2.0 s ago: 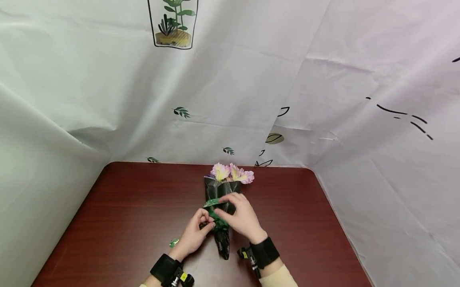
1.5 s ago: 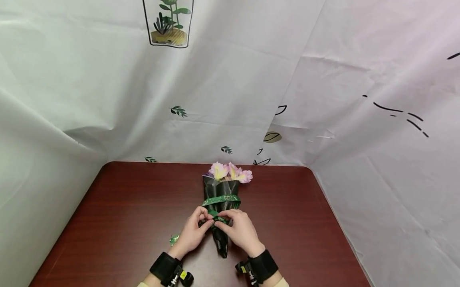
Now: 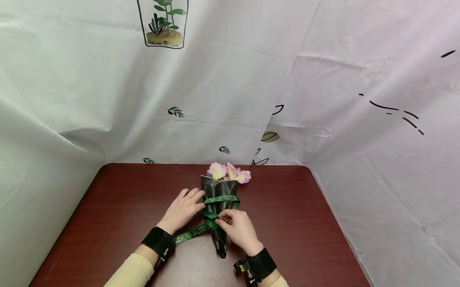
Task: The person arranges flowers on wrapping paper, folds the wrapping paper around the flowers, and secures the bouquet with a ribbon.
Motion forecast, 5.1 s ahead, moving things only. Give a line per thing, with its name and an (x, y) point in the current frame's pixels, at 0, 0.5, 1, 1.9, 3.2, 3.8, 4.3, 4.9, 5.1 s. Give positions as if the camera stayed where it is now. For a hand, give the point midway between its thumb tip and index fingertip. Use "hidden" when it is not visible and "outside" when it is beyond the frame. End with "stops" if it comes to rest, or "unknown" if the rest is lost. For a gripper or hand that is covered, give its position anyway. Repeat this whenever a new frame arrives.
left hand: (200, 209) (198, 218) (203, 208) (218, 213) (217, 215) (216, 215) (216, 214) (219, 214) (219, 215)
right hand: (217, 222) (218, 221) (219, 219) (219, 215) (206, 238) (208, 236) (220, 228) stops

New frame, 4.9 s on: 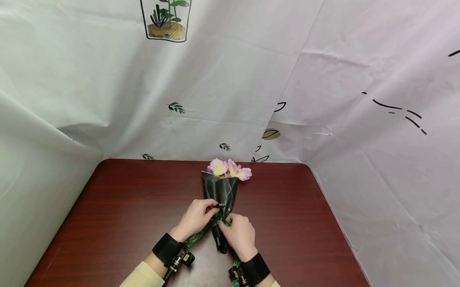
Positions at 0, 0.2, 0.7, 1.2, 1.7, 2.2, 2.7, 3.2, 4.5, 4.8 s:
left hand: (220, 212) (220, 213) (220, 214) (218, 214) (219, 212) (222, 220) (223, 223) (221, 220) (217, 219) (217, 217)
right hand: (223, 228) (223, 224) (223, 224) (220, 221) (222, 225) (225, 219) (227, 224) (222, 216) stops

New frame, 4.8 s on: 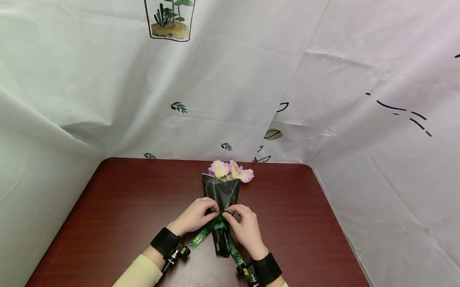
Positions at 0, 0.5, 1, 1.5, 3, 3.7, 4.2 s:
left hand: (219, 217) (220, 214) (214, 212) (214, 217) (197, 220) (194, 220) (200, 208)
right hand: (225, 216) (227, 214) (229, 214) (228, 211) (239, 216) (241, 216) (238, 209)

